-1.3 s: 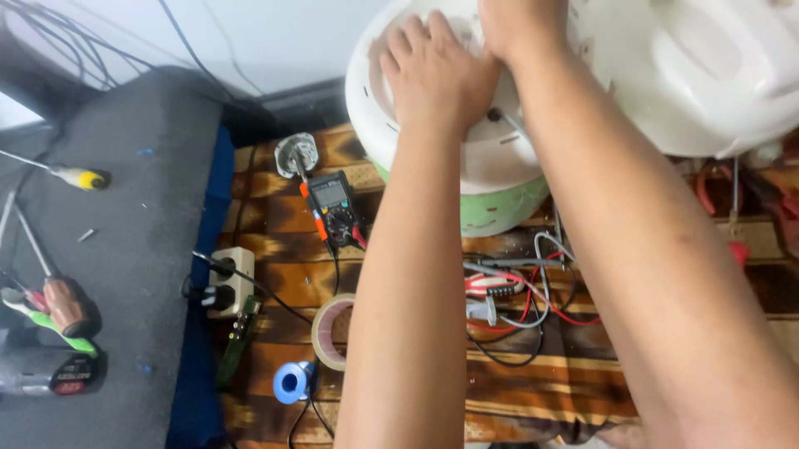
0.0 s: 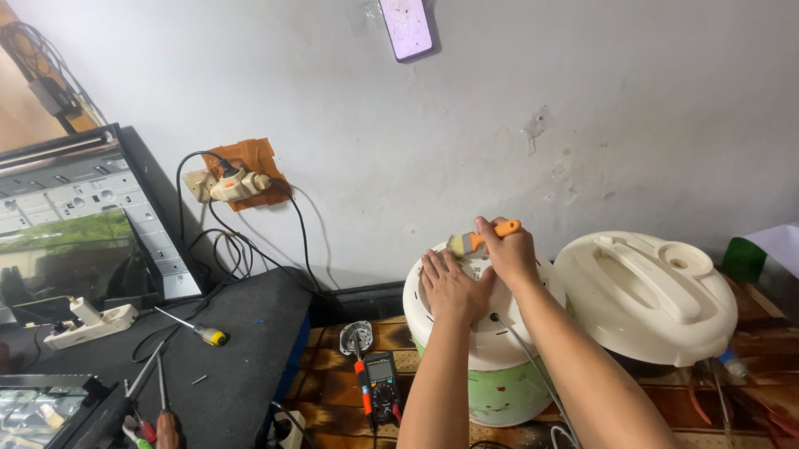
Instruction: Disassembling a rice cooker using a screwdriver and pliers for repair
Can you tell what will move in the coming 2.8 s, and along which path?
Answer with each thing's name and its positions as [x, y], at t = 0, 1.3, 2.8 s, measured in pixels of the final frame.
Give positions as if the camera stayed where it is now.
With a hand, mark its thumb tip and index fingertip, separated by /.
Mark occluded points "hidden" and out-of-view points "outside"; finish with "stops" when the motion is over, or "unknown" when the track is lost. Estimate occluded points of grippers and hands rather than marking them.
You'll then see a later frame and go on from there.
orange-handled paintbrush: [483, 236] [476, 235] [523, 222]
left hand: [496, 269]/[446, 255] [494, 268]/[444, 251] [466, 266]/[448, 258]
right hand: [478, 222]/[480, 239] [467, 232]/[469, 235] [517, 213]/[512, 221]

